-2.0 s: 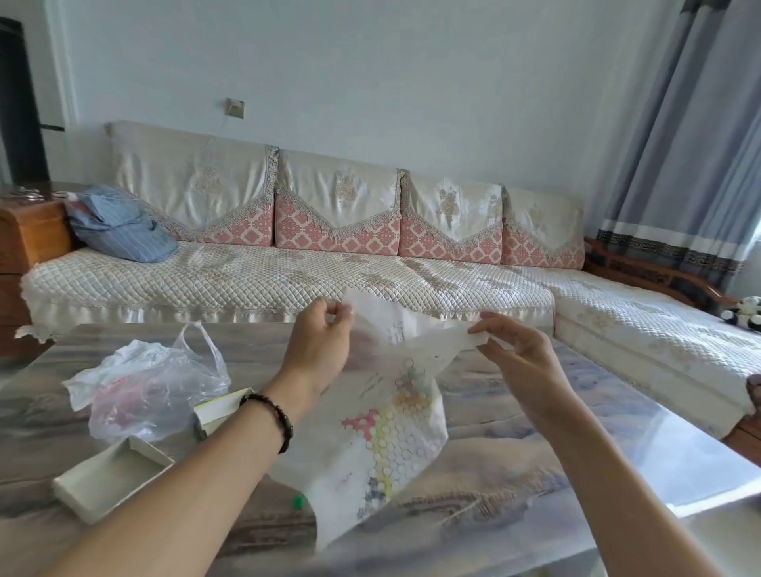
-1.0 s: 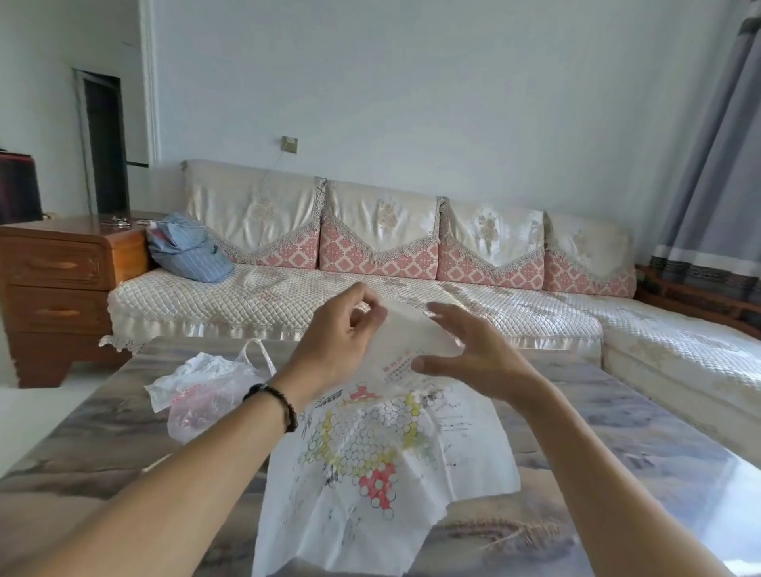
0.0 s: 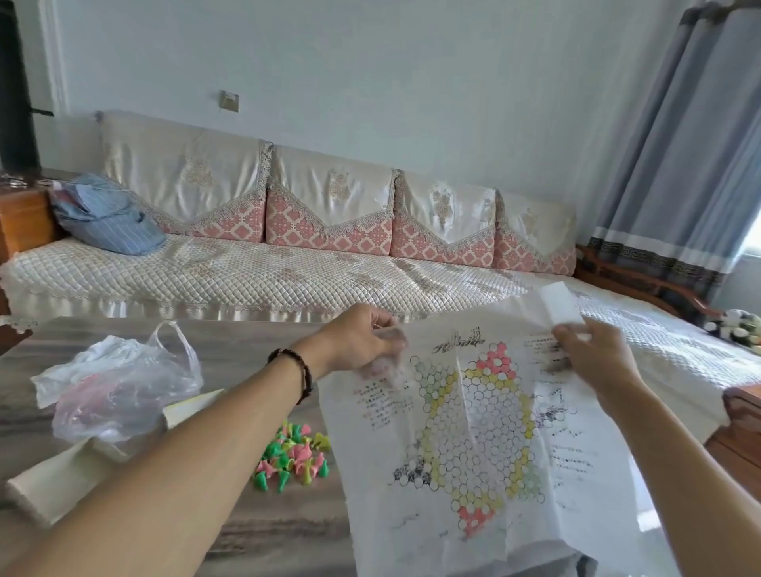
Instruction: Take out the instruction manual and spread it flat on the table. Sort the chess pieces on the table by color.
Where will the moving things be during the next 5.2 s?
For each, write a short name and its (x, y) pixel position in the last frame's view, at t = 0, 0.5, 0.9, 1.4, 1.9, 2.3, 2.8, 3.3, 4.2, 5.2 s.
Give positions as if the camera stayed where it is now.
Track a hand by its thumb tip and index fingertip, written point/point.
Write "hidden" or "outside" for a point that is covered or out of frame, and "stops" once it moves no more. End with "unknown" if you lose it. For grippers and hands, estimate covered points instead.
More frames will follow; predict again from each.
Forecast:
white printed Chinese checkers sheet: (478, 438) (451, 457) (440, 461) (435, 453) (428, 450) (427, 448) (425, 444) (431, 437) stops
left hand: (407, 341)/(403, 350) (390, 382)/(390, 385) (379, 386)/(375, 389) (371, 378)/(368, 363) (411, 411)/(394, 382) (410, 401)/(408, 376) (427, 439)/(392, 394) (421, 448)/(400, 400) (429, 502)/(408, 442) (266, 503)/(267, 459)
right hand: (551, 327)/(552, 326) (494, 378)/(492, 380) (467, 388)/(467, 390) (462, 379)/(473, 376) (417, 387)/(418, 375) (431, 386)/(434, 376) (428, 389)/(435, 382) (475, 438)/(481, 416) (448, 457)/(451, 430) (325, 478)/(320, 450)

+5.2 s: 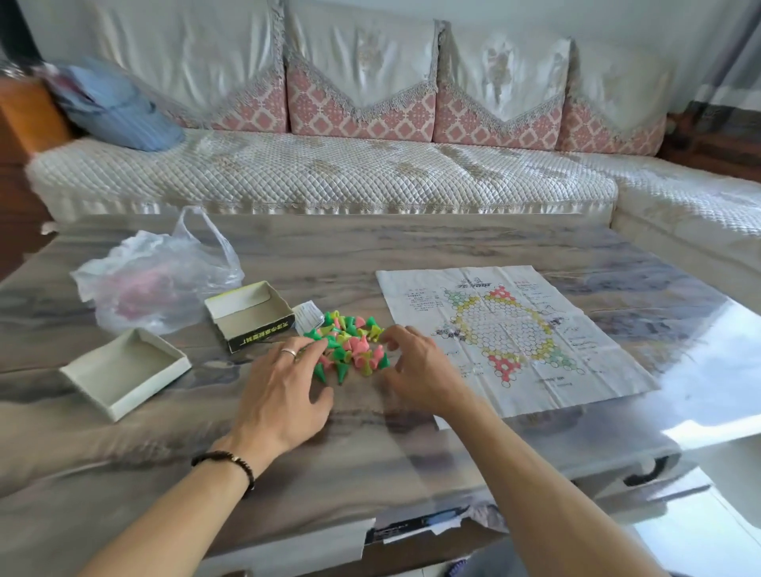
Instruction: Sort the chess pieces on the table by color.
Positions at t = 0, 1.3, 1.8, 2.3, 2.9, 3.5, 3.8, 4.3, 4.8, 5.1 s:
green cone game piece: (321, 372) (238, 422) (199, 441) hidden hidden hidden (197, 443) (197, 443) hidden hidden
green cone game piece: (383, 360) (279, 409) (235, 430) (233, 428) (233, 428) (233, 428) (233, 428) (233, 428) hidden hidden
green cone game piece: hidden hidden hidden hidden (307, 335) (302, 339) (287, 338) (217, 373) (187, 436) hidden
green cone game piece: hidden hidden hidden hidden (328, 333) (323, 339) (303, 347) (261, 364) (240, 423) hidden
left hand: (327, 394)/(322, 352) (255, 421)/(251, 408) (223, 441)/(212, 410) (293, 338)/(320, 317) (303, 340)/(321, 333) (304, 339)/(316, 326) (293, 339)/(302, 326) (223, 381)/(233, 364) (189, 456)/(210, 404) (208, 453)/(216, 408)
right hand: (388, 371)/(380, 343) (278, 412)/(274, 399) (246, 414)/(236, 383) (337, 342)/(331, 324) (335, 337)/(329, 333) (326, 344)/(326, 343) (326, 338)/(316, 332) (266, 371)/(272, 376) (243, 445)/(241, 412) (221, 452)/(221, 441)

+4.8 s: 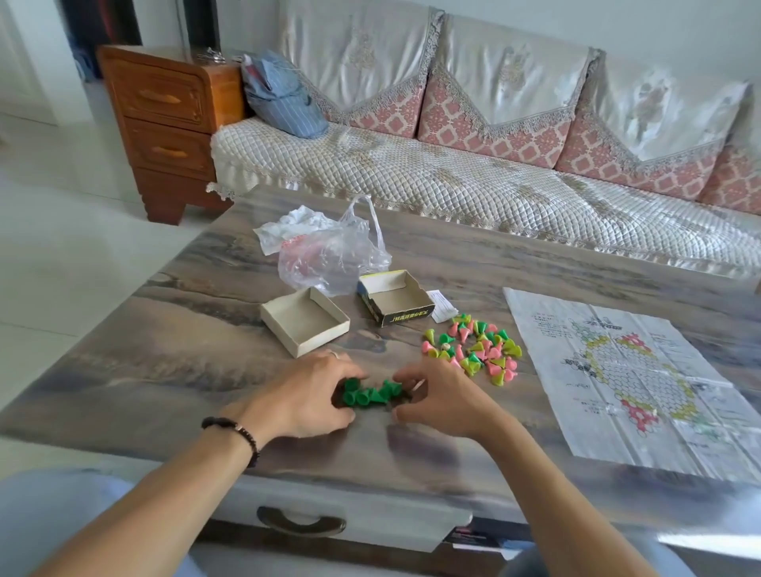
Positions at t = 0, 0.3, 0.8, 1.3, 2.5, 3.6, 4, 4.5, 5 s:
green cone game piece: hidden hidden hidden hidden (372, 349) (349, 387) hidden hidden hidden
green cone game piece: hidden hidden hidden hidden (414, 338) (390, 394) hidden hidden hidden
left hand: (354, 403)/(370, 365) (368, 405)/(375, 370) (406, 360)/(400, 343) (437, 332)/(469, 334) (362, 352)/(380, 346) (362, 410)/(372, 361) (419, 360)/(420, 343) (455, 307)/(481, 307) (458, 313)/(465, 317)
right hand: (396, 408)/(391, 380) (380, 408)/(379, 399) (465, 360)/(452, 359) (482, 351)/(471, 352) (418, 335)/(416, 339) (401, 384)/(391, 373) (466, 356)/(456, 358) (494, 329)/(483, 324) (499, 338)/(495, 336)

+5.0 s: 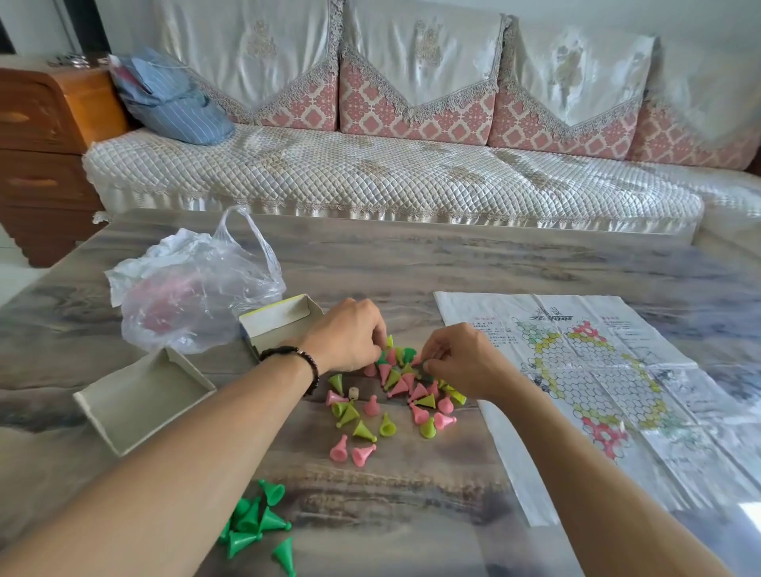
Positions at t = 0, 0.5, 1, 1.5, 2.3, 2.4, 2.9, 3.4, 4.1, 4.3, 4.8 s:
green cone game piece: (383, 356) (384, 357) (384, 358) (355, 358) (243, 453) (235, 468) (232, 499) hidden hidden hidden hidden
green cone game piece: (408, 355) (408, 355) (408, 355) (396, 356) (294, 461) (290, 481) (282, 495) hidden hidden hidden hidden
green cone game piece: hidden hidden hidden (444, 393) (444, 393) (444, 393) (444, 393) (442, 392) (423, 372) (328, 491) (292, 532)
left hand: (372, 344)/(384, 347) (380, 359)/(396, 359) (378, 360)/(391, 352) (343, 358)/(360, 350) (228, 458)/(255, 444) (218, 474)/(245, 461) (248, 454)/(249, 464) (325, 454)/(331, 412) (329, 468)/(329, 422) (284, 466)/(285, 432) (256, 567)/(267, 436)
right hand: (428, 367)/(422, 365) (445, 367)/(441, 365) (438, 365)/(433, 361) (410, 356)/(404, 363) (312, 455)/(311, 468) (306, 474)/(299, 479) (303, 456)/(284, 464) (455, 380)/(440, 371) (432, 374)/(421, 365) (347, 482)/(326, 473) (281, 556)/(287, 490)

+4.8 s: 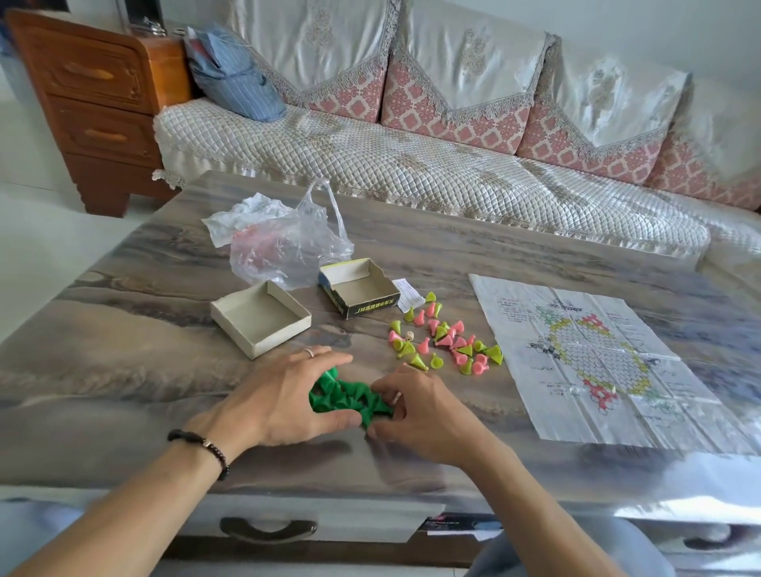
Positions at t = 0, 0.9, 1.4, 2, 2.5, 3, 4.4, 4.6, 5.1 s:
pink cone game piece: hidden (405, 372) (470, 416) (459, 414) (459, 414) hidden hidden hidden hidden
pink cone game piece: hidden (415, 378) (479, 419) (478, 418) (478, 418) hidden hidden hidden hidden
pink cone game piece: hidden hidden (490, 367) (491, 361) (499, 372) (498, 416) hidden hidden hidden
left hand: (364, 417)/(353, 350) (408, 377)/(417, 364) (472, 416)/(485, 397) (466, 353)/(474, 342) (478, 351)/(486, 353) (464, 410)/(469, 403) (443, 341)/(456, 329) (450, 333)/(458, 333) (454, 330)/(454, 328)
right hand: (370, 423)/(369, 387) (422, 376)/(416, 365) (489, 417)/(488, 417) (485, 363)/(480, 354) (493, 373)/(484, 365) (505, 425)/(489, 405) (462, 337)/(457, 335) (466, 336)/(464, 333) (468, 325)/(462, 320)

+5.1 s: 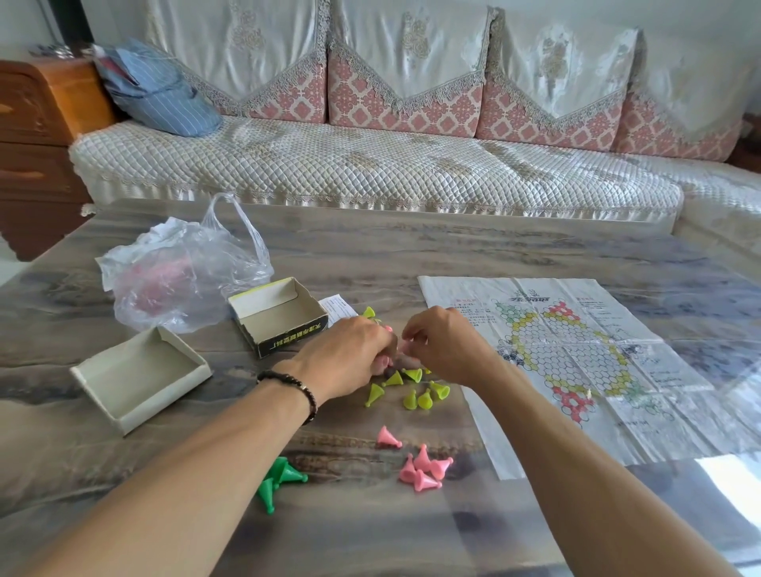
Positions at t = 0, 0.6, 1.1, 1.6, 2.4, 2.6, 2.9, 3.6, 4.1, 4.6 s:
pink cone game piece: (384, 360) (393, 412) (403, 449) hidden hidden hidden hidden hidden hidden hidden
pink cone game piece: (408, 349) (449, 438) (458, 460) (438, 455) hidden hidden hidden hidden hidden hidden
pink cone game piece: hidden (317, 375) (317, 375) (317, 375) (318, 350) (334, 332) (336, 343) (339, 370) (342, 391) (385, 431)
pink cone game piece: hidden hidden hidden hidden hidden hidden (365, 331) (345, 352) (345, 343) (433, 416)
left hand: (390, 353)/(392, 349) (410, 411)/(412, 410) (429, 495)/(424, 415) (412, 486)/(414, 395) (312, 357)/(327, 351) (341, 326)/(355, 318) (348, 333)/(356, 343) (320, 346)/(320, 346) (357, 385)/(354, 383) (390, 416)/(390, 415)
right hand: (409, 343)/(403, 337) (453, 433)/(442, 425) (444, 483)/(434, 439) (438, 452)/(436, 411) (389, 347)/(385, 346) (394, 341)/(385, 340) (373, 328)/(367, 329) (350, 348)/(343, 349) (351, 336)/(346, 342) (437, 406)/(433, 414)

